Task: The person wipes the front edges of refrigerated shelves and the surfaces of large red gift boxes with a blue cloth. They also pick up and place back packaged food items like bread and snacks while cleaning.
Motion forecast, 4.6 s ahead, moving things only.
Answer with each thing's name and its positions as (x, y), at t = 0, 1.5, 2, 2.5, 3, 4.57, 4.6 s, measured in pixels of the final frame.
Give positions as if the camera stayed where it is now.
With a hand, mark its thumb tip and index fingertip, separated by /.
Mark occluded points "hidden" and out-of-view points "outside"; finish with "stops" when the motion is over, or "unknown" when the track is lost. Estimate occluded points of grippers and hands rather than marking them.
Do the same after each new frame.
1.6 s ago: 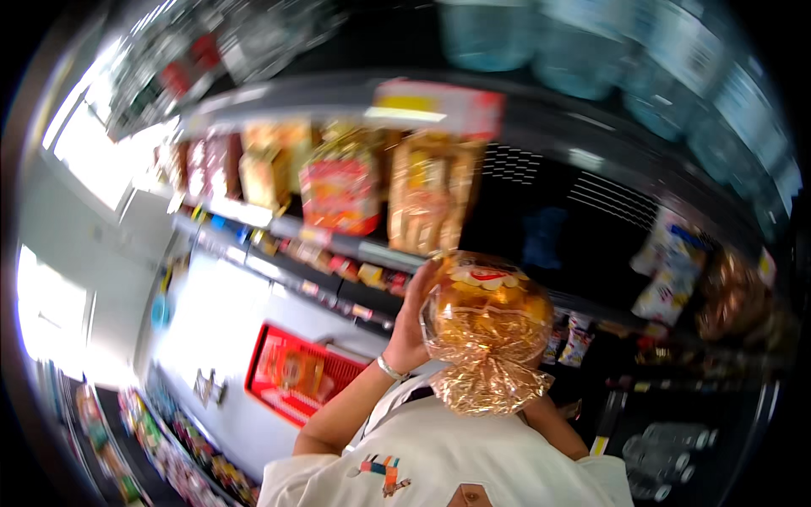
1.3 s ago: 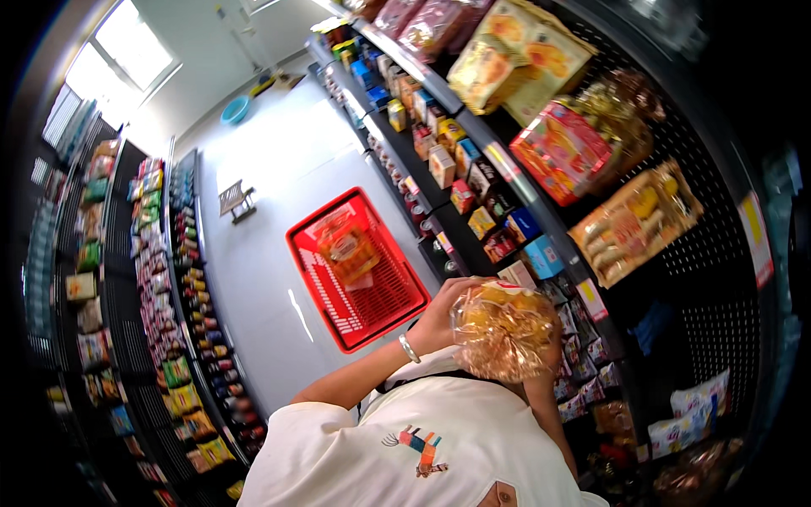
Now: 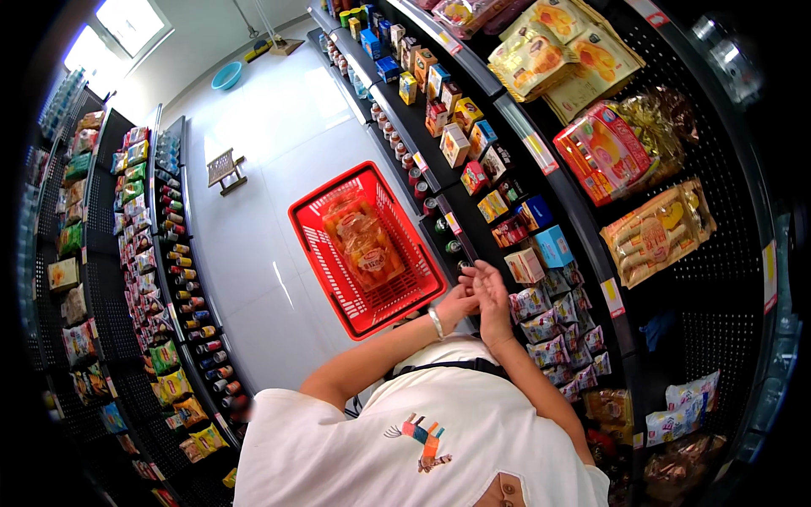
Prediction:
white snack bag with blue trim: (675, 421) (675, 421) (670, 416) (682, 394) (652, 344) (397, 290) (390, 289)
left hand: (484, 293)/(487, 288) (651, 402)/(650, 390) (652, 409)/(657, 398) (669, 386)/(671, 368) (643, 324)/(640, 313) (426, 285)/(418, 278) (429, 285)/(423, 278)
right hand: (478, 278)/(476, 264) (666, 440)/(664, 436) (667, 424)/(661, 419) (672, 407)/(674, 398) (648, 353)/(655, 345) (485, 323)/(490, 307) (488, 323)/(493, 307)

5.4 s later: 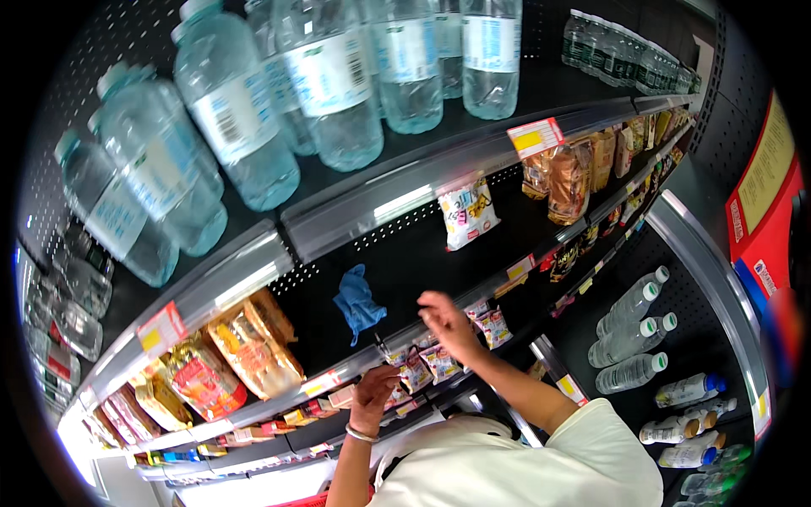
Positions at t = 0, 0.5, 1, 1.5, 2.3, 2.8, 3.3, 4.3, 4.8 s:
white snack bag with red trim: (468, 212) (472, 228) (462, 245) (446, 267) (394, 297) (321, 404) (319, 476) outside (364, 506)
left hand: (392, 386)/(391, 370) (438, 330)/(438, 319) (424, 300)/(418, 288) (423, 260)/(415, 250) (393, 324)/(370, 300) (299, 408)/(292, 397) (319, 485)/(305, 479) outside outside
right hand: (424, 318)/(422, 301) (490, 210)/(498, 200) (466, 209)/(468, 203) (447, 240)/(446, 237) (416, 270)/(409, 262) (329, 379)/(326, 363) (300, 453)/(299, 439) (348, 493)/(335, 487) (352, 495)/(340, 490)

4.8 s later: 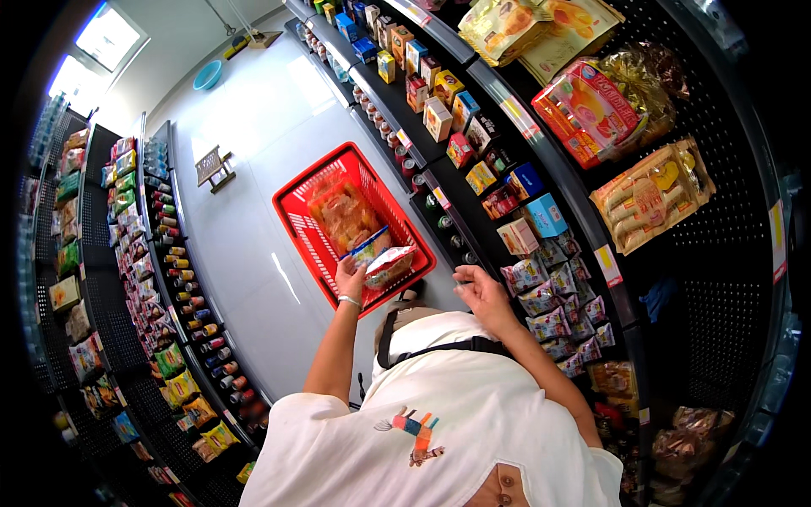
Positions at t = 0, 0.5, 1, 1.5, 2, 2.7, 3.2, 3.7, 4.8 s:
blue cleaning cloth: (659, 298) (659, 298) (657, 275) (655, 247) hidden hidden (665, 303) (665, 377) (664, 398)
left hand: (365, 262)/(352, 254) (433, 239)/(435, 228) (511, 273)/(525, 270) (627, 285)/(643, 272) (628, 273)/(634, 258) stops
right hand: (457, 290)/(457, 272) (518, 264)/(530, 249) (636, 267)/(658, 263) (637, 246)/(653, 233) (670, 338)/(679, 337) (685, 348)/(691, 351) (644, 296)/(662, 292) (656, 373)/(668, 374) (659, 391)/(668, 398)

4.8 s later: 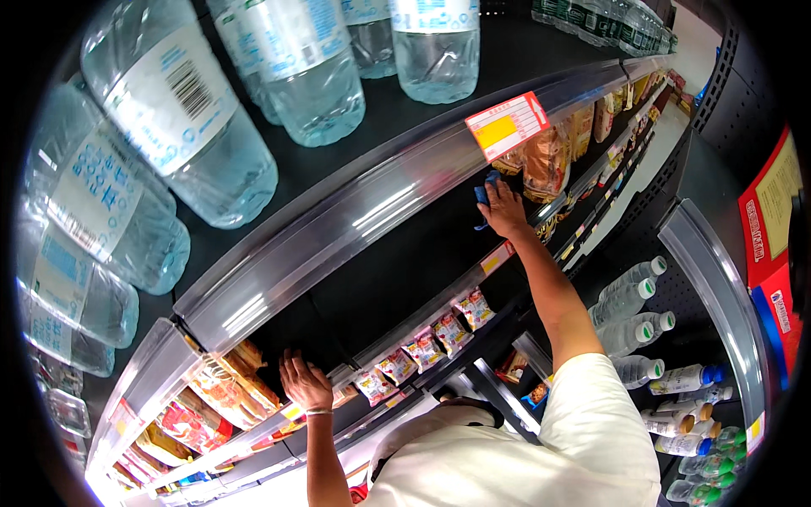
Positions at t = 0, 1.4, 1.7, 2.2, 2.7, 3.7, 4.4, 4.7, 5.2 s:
blue cleaning cloth: (487, 195) (286, 332) (279, 318) (303, 375) (344, 323) (427, 220) (283, 328) (313, 299) (444, 195)
left hand: (310, 364)/(296, 349) (359, 464)/(350, 454) (378, 468)/(370, 462) (381, 468)/(377, 462) (385, 474)/(385, 469) (383, 457)/(383, 451) (380, 465)/(380, 458) (364, 453)/(359, 443) (326, 381)/(320, 366)
right hand: (478, 206)/(488, 183) (302, 348)/(282, 331) (293, 339)/(275, 321) (309, 373)/(290, 370) (276, 330)/(257, 315) (418, 235)/(424, 210) (304, 353)/(285, 339) (326, 320)/(308, 301) (443, 210)/(441, 187)

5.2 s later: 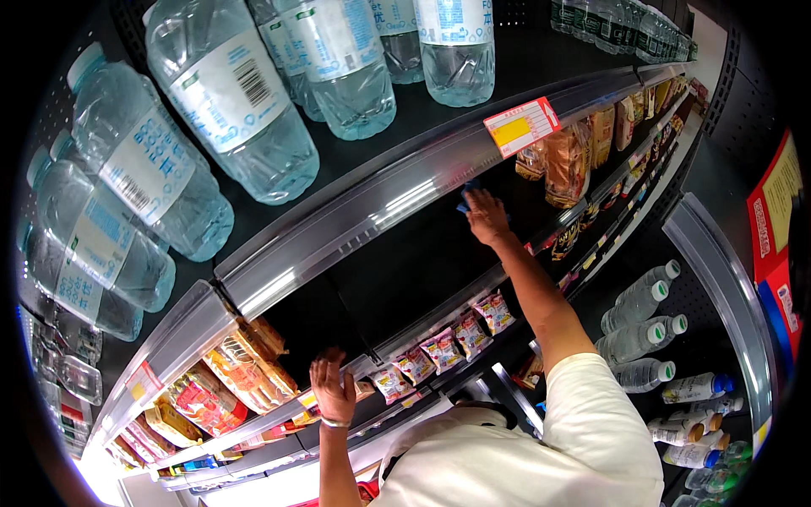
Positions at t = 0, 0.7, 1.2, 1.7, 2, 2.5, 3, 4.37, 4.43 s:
blue cleaning cloth: (469, 199) (447, 222) (429, 241) (522, 200) (517, 224) hidden hidden (524, 217) (524, 217)
left hand: (345, 371)/(341, 357) (339, 348)/(329, 338) (339, 347)/(329, 336) (338, 349)/(328, 337) (340, 356)/(325, 345) (357, 345)/(339, 334) (375, 506)/outside outside outside
right hand: (467, 213)/(466, 191) (422, 250)/(422, 224) (433, 256)/(426, 231) (527, 214)/(519, 195) (524, 227)/(516, 210) (527, 196)/(528, 184) (375, 422)/(364, 424) (363, 474)/(356, 474) (365, 473)/(357, 473)

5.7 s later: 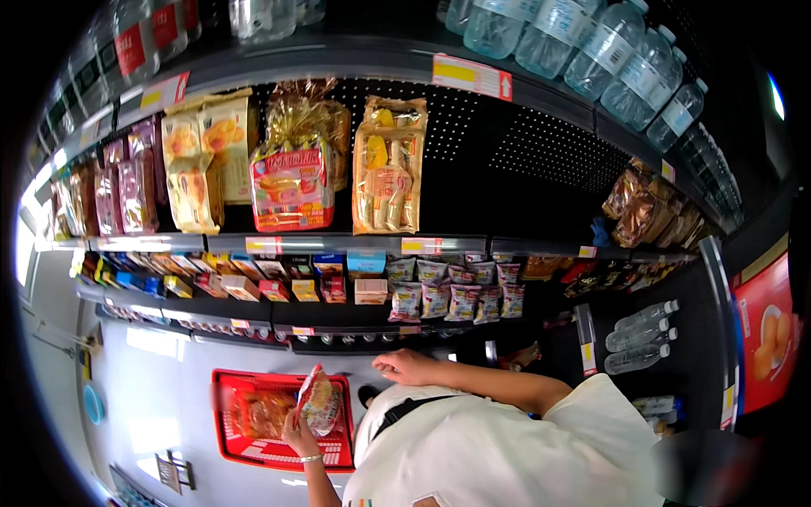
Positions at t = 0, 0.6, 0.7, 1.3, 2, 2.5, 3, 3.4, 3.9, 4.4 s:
white snack bag with blue trim: (308, 416) (308, 416) (308, 416) (308, 416) (308, 416) (308, 416) (308, 416) (308, 416) (327, 410) (302, 405)
white snack bag with red trim: (318, 402) (417, 263) (446, 234) (546, 200) (548, 191) stops
left hand: (301, 415)/(300, 410) (393, 277)/(361, 251) (431, 276)/(393, 244) (528, 214)/(522, 193) (509, 212)/(507, 194) (413, 317)/(417, 306) (338, 425)/(325, 419) (321, 430)/(300, 425) (325, 426)/(328, 426) (300, 422)/(296, 416)
right hand: (383, 374)/(375, 363) (423, 302)/(421, 270) (449, 278)/(448, 246) (548, 203)/(553, 194) (545, 197)/(552, 192) (580, 202)/(580, 192) (427, 324)/(419, 325) (408, 339)/(396, 337) (401, 342)/(390, 339) (400, 343)/(387, 340)

